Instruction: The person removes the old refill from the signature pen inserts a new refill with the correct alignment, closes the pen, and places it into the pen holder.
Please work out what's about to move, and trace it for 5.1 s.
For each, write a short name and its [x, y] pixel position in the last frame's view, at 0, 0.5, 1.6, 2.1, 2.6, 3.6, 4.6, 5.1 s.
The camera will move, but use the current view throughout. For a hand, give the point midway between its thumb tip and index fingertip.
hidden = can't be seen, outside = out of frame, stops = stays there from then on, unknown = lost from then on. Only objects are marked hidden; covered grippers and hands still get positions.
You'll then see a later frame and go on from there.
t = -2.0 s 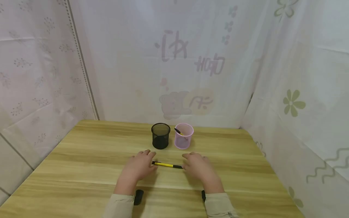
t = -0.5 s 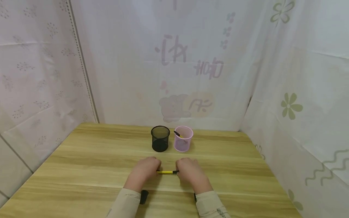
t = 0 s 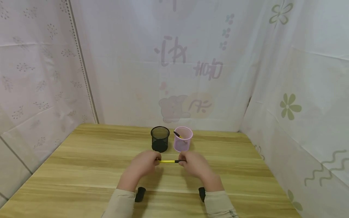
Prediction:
yellow pen barrel: [164, 161] [165, 154] [167, 151] [166, 153] [166, 151] stops
black pen grip section: [180, 161] [182, 155] [184, 154] [183, 154] [182, 153] stops
left hand: [166, 163] [166, 155] [168, 152] [168, 153] [168, 152] [168, 151] stops
right hand: [185, 163] [188, 158] [192, 156] [192, 156] [191, 156] [189, 155] [189, 154] [190, 152]

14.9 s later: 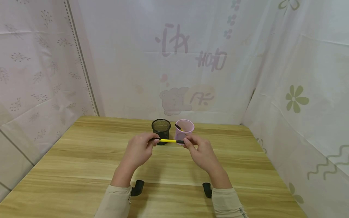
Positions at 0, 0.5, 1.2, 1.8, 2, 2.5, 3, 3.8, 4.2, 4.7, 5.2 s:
yellow pen barrel: [164, 140] [164, 140] [164, 140] [164, 140] [164, 139] [163, 139] [163, 139] [161, 139] [162, 139] [161, 139] [157, 140]

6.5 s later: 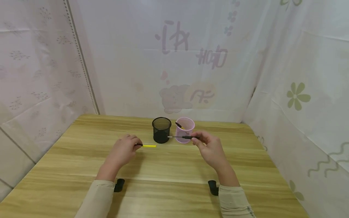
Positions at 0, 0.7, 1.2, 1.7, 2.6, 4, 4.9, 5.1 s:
yellow pen barrel: [146, 146] [145, 152] [145, 155] [144, 156] [148, 162] stops
black pen grip section: [189, 137] [188, 139] [187, 140] [187, 140] [186, 141] [182, 143] [186, 142] [186, 142]
thin pen refill: [179, 137] [178, 139] [178, 140] [178, 140] [177, 141] [174, 143] stops
left hand: [147, 146] [146, 152] [146, 156] [147, 155] [165, 147] [181, 144] [176, 143] [175, 143]
right hand: [197, 139] [196, 140] [196, 141] [196, 142] [194, 143] [191, 144] [194, 143] [195, 143]

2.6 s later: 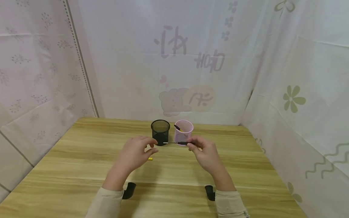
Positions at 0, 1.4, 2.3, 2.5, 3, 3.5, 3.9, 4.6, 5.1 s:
thin pen refill: [176, 143] [173, 144] [172, 143] [171, 143] [168, 141] [171, 145] [174, 147] stops
left hand: [164, 149] [179, 146] [174, 144] [173, 144] [168, 143] [174, 146] [177, 148] stops

